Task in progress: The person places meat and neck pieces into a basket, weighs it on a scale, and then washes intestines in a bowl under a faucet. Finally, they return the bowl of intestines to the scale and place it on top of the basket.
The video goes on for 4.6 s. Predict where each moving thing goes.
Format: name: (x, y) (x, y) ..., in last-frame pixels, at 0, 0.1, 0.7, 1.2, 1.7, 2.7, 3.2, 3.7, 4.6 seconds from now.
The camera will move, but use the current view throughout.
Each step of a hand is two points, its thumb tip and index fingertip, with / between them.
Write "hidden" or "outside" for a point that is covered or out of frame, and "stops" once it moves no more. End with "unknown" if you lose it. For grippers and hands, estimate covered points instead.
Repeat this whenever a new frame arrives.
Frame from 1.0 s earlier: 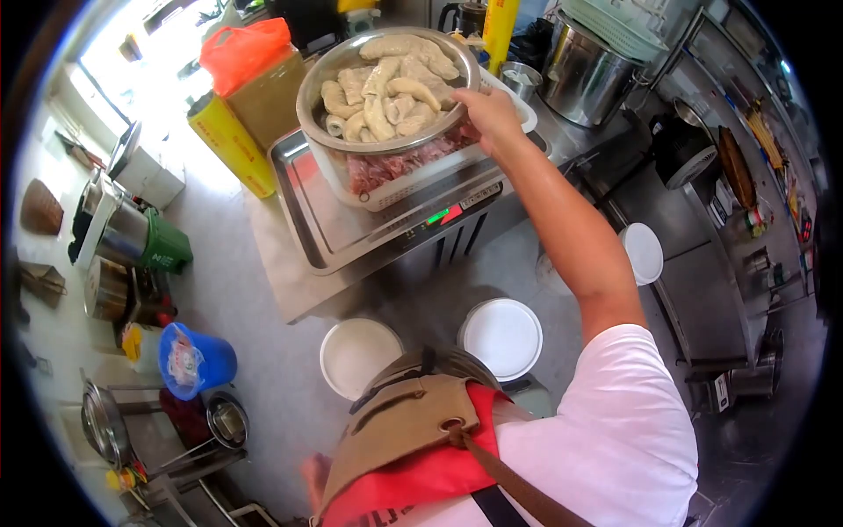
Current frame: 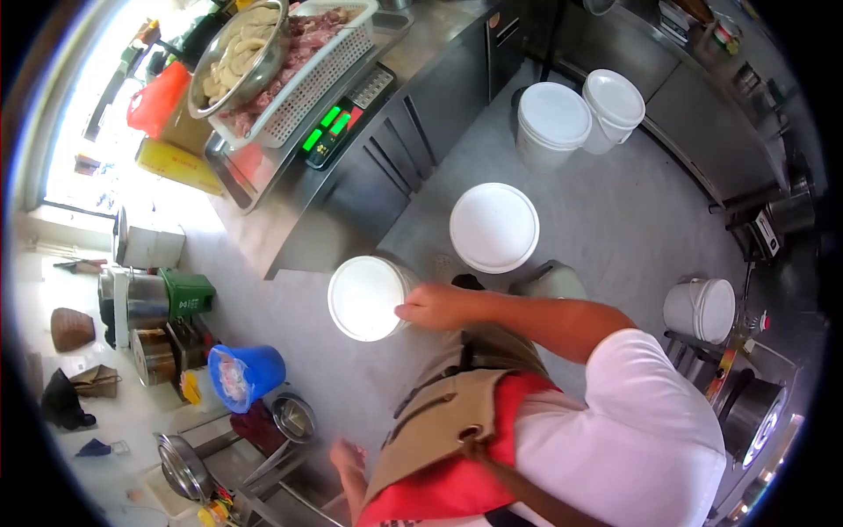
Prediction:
left hand: (346, 436)/(352, 446) (355, 452)/(362, 460) (411, 471)/(413, 474) (433, 484)/(436, 485) (450, 490)/(452, 491) (440, 480)/(442, 480) (443, 481)/(444, 481) (446, 477)/(448, 478) (438, 477)/(439, 478)
right hand: (400, 318)/(419, 324) (425, 346)/(445, 352) (486, 411)/(477, 412) (477, 401)/(477, 405) (451, 404)/(455, 406) (468, 406)/(467, 409) (463, 411)/(462, 414) (455, 411)/(453, 414) (432, 423)/(434, 413)

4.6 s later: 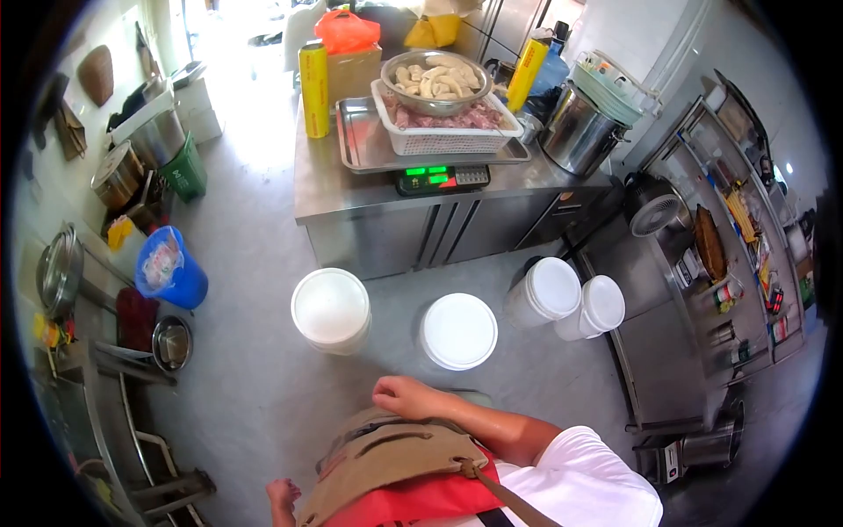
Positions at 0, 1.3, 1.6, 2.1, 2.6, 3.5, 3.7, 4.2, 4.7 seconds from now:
steel bowl of intestines: (436, 82) (436, 82) (436, 82) (437, 81) (439, 84) (321, 81) (238, 147) (107, 307) (76, 345)
left hand: (288, 480)/(289, 482) (278, 445)/(278, 447) (288, 424)/(289, 426) (310, 399)/(312, 402) (343, 440)/(341, 443) (296, 444)/(300, 449) (277, 467)/(281, 471) (285, 518)/(285, 521) (212, 514)/(217, 513)
right hand: (376, 399)/(378, 396) (367, 286)/(364, 287) (442, 134)/(433, 138) (463, 93)/(453, 93) (459, 109)/(455, 101) (355, 112)/(355, 101) (271, 189)/(271, 168) (112, 308)/(112, 307) (78, 343)/(79, 342)

